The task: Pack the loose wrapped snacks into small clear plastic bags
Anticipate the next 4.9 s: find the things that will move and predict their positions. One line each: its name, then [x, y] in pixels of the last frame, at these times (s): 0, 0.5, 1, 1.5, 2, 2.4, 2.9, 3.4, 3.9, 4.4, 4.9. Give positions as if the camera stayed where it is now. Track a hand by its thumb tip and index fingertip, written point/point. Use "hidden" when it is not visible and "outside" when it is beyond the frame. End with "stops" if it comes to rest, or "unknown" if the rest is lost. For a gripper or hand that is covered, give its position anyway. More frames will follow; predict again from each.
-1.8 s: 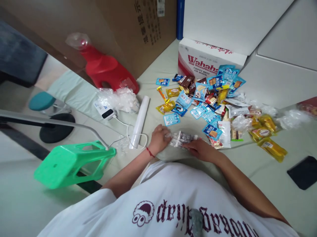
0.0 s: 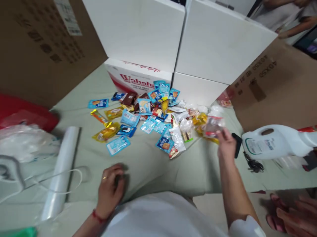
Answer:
red-brown snacks wrapped in clear plastic: [214, 126] [224, 102] [223, 100] stops
clear plastic wrap sheet: hidden hidden hidden [208, 108] [148, 154] [139, 154] [142, 152] [145, 154] [142, 156] [131, 160] [123, 158]
right hand: [217, 131]/[219, 127] [224, 104]/[223, 106] [223, 96]/[220, 97] [206, 108]/[205, 108] [154, 159]/[160, 157] [166, 145]/[169, 146] [147, 152]/[150, 153] [162, 145]/[165, 140] [169, 142]/[173, 142] [141, 155]/[139, 146] [134, 149]/[137, 149]

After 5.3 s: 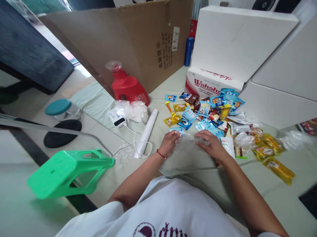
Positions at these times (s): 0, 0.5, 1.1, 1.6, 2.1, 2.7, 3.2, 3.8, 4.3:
clear plastic wrap sheet: [186, 146] [184, 148] [184, 158] [193, 155] [190, 159] [192, 153] [199, 149] [204, 149] [205, 155]
left hand: [182, 133]/[180, 138] [175, 129]/[177, 136] [162, 148]/[160, 136] [181, 135]/[179, 141] [175, 134]/[179, 141] [185, 127]/[184, 130] [194, 130]/[191, 132] [201, 139]/[199, 138] [193, 131]/[191, 134]
right hand: [196, 140]/[194, 137] [192, 139]/[189, 139] [215, 171]/[214, 160] [216, 154]/[214, 157] [209, 147]/[207, 149] [215, 141]/[215, 144] [218, 134]/[218, 137] [222, 132]/[221, 134] [204, 149]/[201, 142]

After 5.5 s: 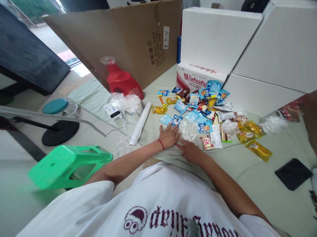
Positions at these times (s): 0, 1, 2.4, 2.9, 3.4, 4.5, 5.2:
clear plastic wrap sheet: [188, 132] [189, 152] stops
dark brown snack packets: [184, 94] [184, 94] [188, 89] [186, 93] [184, 97] [189, 119] [192, 146]
left hand: [180, 133]/[181, 130] [174, 151]/[179, 139] [174, 145]/[178, 139] [174, 146]/[178, 139] [175, 146]/[178, 139] [174, 153]/[179, 138] [169, 161]/[177, 138]
right hand: [183, 153]/[175, 146] [193, 96]/[195, 94] [187, 85]/[189, 89] unknown

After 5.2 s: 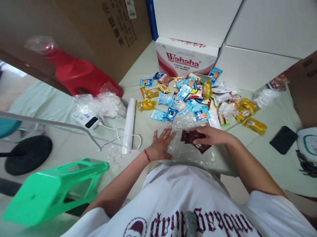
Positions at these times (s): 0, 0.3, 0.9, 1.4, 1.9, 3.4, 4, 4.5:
clear plastic wrap sheet: [192, 143] [192, 143] [192, 143] [192, 143] [184, 143] [182, 130] [175, 136] [174, 140]
dark brown snack packets: [195, 140] [185, 137] [181, 134] [181, 132] [178, 138] [179, 133] [173, 136] [173, 138]
left hand: [171, 158]/[175, 132] [173, 160]/[173, 132] [170, 148]/[170, 131] [170, 149]/[169, 130] [164, 146]/[164, 131] [174, 140]/[179, 135] [170, 142]/[176, 142] [163, 142]/[162, 138]
right hand: [194, 142]/[187, 134] [181, 138]/[184, 128] [189, 139]/[186, 132] [186, 138]/[184, 131] [183, 144]/[179, 131] [182, 122]/[183, 120] [184, 141]/[173, 138] [187, 141]/[173, 143]

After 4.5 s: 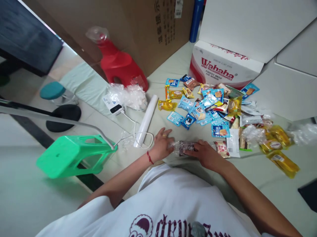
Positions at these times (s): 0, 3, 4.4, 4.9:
clear plastic wrap sheet: [185, 149] outside stops
dark brown snack packets: [187, 149] outside stops
clear plastic wrap sheet: [254, 135] [254, 135] hidden [239, 137]
left hand: [174, 147]/[174, 143] [176, 147]/[179, 147] [188, 143]/[189, 143] [238, 131]/[226, 135]
right hand: [198, 154]/[183, 152] [300, 130]/[300, 122] unknown

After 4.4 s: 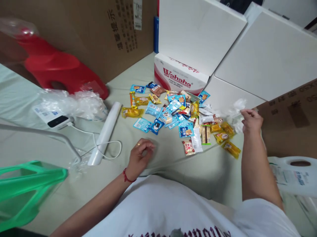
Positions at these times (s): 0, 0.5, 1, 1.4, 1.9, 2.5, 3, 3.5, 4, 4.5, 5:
clear plastic wrap sheet: hidden [196, 134] [179, 137] [175, 149] [178, 147] [172, 153] [170, 161] [176, 158] [178, 155] [176, 154] [178, 154]
long white snack packet: [197, 140] [197, 140] [197, 140] [197, 140] [197, 140] [197, 140] [197, 140] [196, 141] [184, 196] [187, 151] [213, 158]
left hand: [154, 148]/[155, 148] [195, 130]/[188, 135] [175, 130]/[170, 139] [171, 141]/[171, 138] [155, 128]/[156, 137] [148, 155]/[152, 157] [151, 139]/[148, 131] [166, 156]/[170, 152] [171, 164]/[175, 145] [164, 157]/[168, 152] [159, 164]/[161, 151]

